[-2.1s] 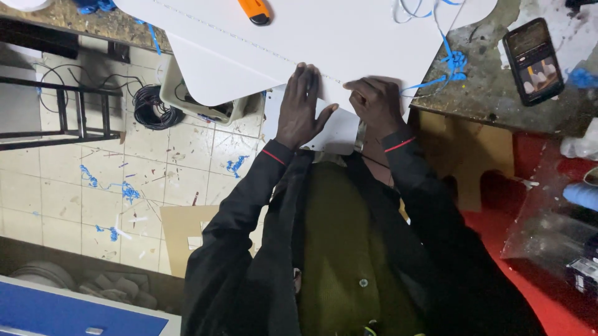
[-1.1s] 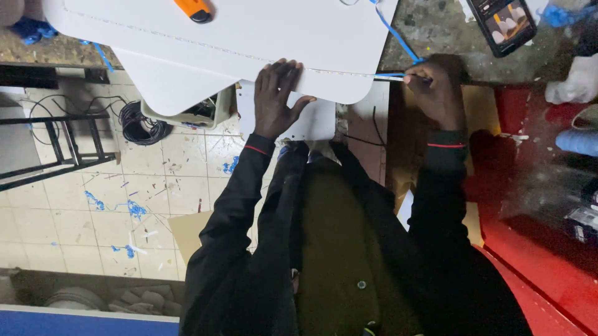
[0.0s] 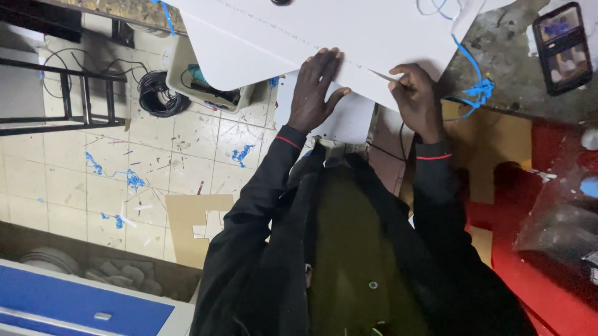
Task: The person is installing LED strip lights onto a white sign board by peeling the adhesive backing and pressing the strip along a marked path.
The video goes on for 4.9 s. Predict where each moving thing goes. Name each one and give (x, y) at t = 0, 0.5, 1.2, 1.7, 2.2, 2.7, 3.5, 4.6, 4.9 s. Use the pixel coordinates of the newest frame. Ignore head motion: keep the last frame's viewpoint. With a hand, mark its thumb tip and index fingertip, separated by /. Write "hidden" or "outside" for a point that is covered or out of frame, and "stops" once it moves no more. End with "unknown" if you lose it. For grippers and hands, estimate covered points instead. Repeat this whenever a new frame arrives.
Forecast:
LED strip with blue backing: (392, 79) (398, 82) (398, 90) (408, 90) (422, 93) (419, 91) (424, 75) (421, 73) (430, 72)
left hand: (350, 92)/(340, 58) (352, 91)/(337, 55) (351, 91)/(342, 57) (398, 115)/(399, 87) (402, 115)/(408, 90) (406, 90)/(406, 91) (399, 89)/(415, 89) (389, 114)/(411, 95) (396, 121)/(409, 94)
right hand: (392, 86)/(391, 76) (401, 87)/(397, 86) (405, 93)/(396, 92) (411, 94)/(409, 87) (428, 95)/(423, 90) (429, 90)/(423, 85) (424, 72)/(422, 76) (414, 73)/(419, 68) (428, 73)/(438, 61)

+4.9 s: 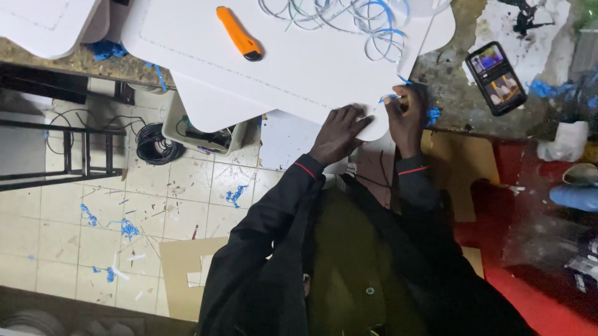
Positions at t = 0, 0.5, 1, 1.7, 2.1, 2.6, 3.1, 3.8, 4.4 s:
white sign board: (280, 56) (288, 47) (333, 52) (346, 50) (314, 51) (284, 75) stops
LED strip with blue backing: (387, 99) (391, 95) (413, 97) (342, 115) (289, 119) (278, 118) (304, 85) (244, 109) (238, 115)
left hand: (365, 143)/(372, 119) (316, 123)/(305, 120) (346, 112)/(332, 105) (292, 107)/(268, 96) (244, 91)/(231, 75) (234, 104)/(233, 99) (227, 109)/(226, 103) (227, 110)/(231, 107) (232, 105)/(234, 105)
right hand: (385, 100)/(392, 90) (398, 88)/(417, 76) (413, 93)/(429, 82) (347, 115)/(361, 107) (297, 127)/(308, 116) (284, 123)/(286, 125) (392, 50)/(405, 21) (255, 107)/(248, 113) (249, 131)/(234, 122)

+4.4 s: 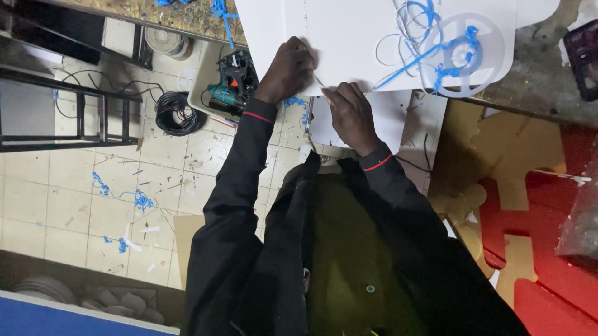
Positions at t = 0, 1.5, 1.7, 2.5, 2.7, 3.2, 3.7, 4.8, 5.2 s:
LED strip with blue backing: (320, 82) (319, 77) (318, 75) (315, 73) (315, 73) (315, 73) (316, 73) (334, 75) (349, 74)
right hand: (336, 100)/(323, 88) (324, 81)/(317, 77) (328, 77)/(316, 72) (329, 74)/(314, 75) (329, 74)/(313, 74) (327, 76)/(313, 75) (327, 75)/(312, 75) (334, 73)/(340, 70) (350, 71)/(354, 74)

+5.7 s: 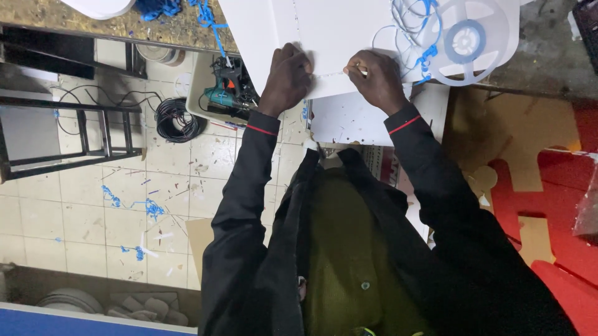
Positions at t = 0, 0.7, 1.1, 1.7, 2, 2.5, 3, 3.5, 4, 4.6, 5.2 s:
white sign board: (392, 43) (392, 43) (397, 42) (397, 24) (423, 34) (445, 39) (458, 39) stops
LED strip with blue backing: (344, 71) (376, 66) (402, 61) (412, 62) (458, 40) outside (381, 64) (388, 53) (395, 62) stops
clear plastic reel: (465, 41) (465, 41) (465, 41) (465, 41) (486, 15) (502, 16) outside stops
left hand: (303, 79)/(307, 74) (304, 76)/(307, 74) (362, 97)/(372, 68) (330, 87)/(328, 71) (328, 85)/(319, 69) (318, 81)/(285, 58) (316, 72)/(261, 49) (292, 65)/(266, 47) stops
right hand: (347, 67)/(351, 72) (379, 60)/(389, 63) (405, 56)/(413, 60) (418, 58)/(416, 60) (461, 37)/(460, 37) outside (381, 67)/(390, 64) (389, 56)/(392, 63) (408, 64)/(395, 63) stops

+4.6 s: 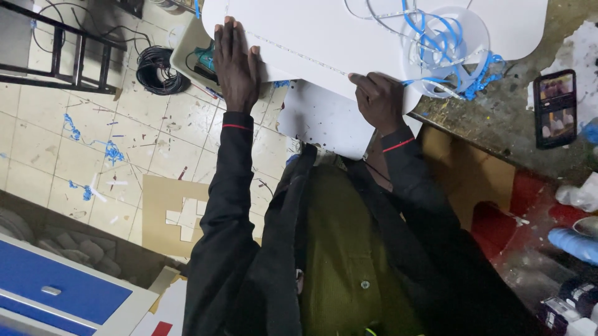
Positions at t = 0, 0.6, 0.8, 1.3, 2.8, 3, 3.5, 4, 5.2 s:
LED strip with blue backing: (351, 76) (350, 77) (350, 77) (351, 80) (346, 101) (351, 102) (351, 104) (373, 105) (392, 132)
clear plastic reel: (445, 51) (445, 51) (445, 51) (445, 51) (445, 51) (445, 51) (445, 51) (445, 51) (525, 77)
left hand: (253, 48)/(234, 22) (253, 48)/(235, 22) (259, 50)/(242, 24) (348, 94)/(338, 67) (309, 99)/(303, 67) (309, 98)/(306, 67) (339, 121)/(336, 88) (344, 120)/(345, 93) (352, 107)/(361, 83)
right hand: (362, 83)/(349, 76) (362, 82)/(349, 77) (361, 82)/(348, 77) (362, 83)/(349, 78) (350, 104)/(345, 95) (350, 104)/(345, 97) (351, 104)/(346, 98) (371, 100)/(371, 96) (396, 45)/(398, 26)

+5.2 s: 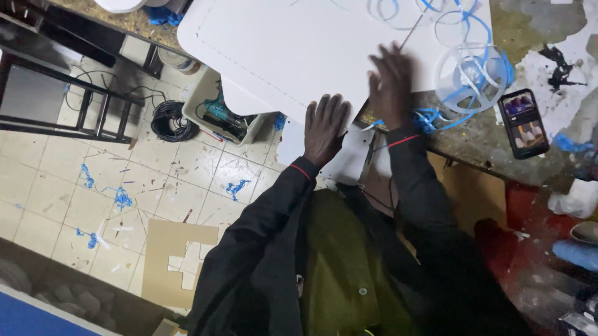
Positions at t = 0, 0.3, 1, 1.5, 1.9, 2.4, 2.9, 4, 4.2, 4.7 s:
white sign board: (299, 49) (300, 39) (359, 43) (383, 59) (377, 51) stops
LED strip with blue backing: (372, 125) (372, 125) (372, 125) (310, 122) (259, 108) (266, 105) (270, 99) (268, 96) (265, 95) (276, 98)
clear plastic reel: (472, 78) (467, 95) stops
left hand: (341, 127)/(346, 105) (346, 126)/(357, 108) (313, 147)/(332, 132) (281, 116)/(266, 72) (267, 90)/(271, 88) (277, 93)/(276, 90) (277, 99)/(278, 96) (270, 97)/(278, 97) (271, 97)/(277, 97) (278, 96)/(279, 98)
right hand: (371, 71)/(371, 57) (375, 85)/(397, 70) (368, 97)/(377, 97) (323, 119)/(316, 116) (272, 113)/(277, 117) (279, 118)/(278, 110) (289, 103)/(284, 104) (277, 107)/(272, 110) (273, 110)/(267, 111) (285, 104)/(283, 99)

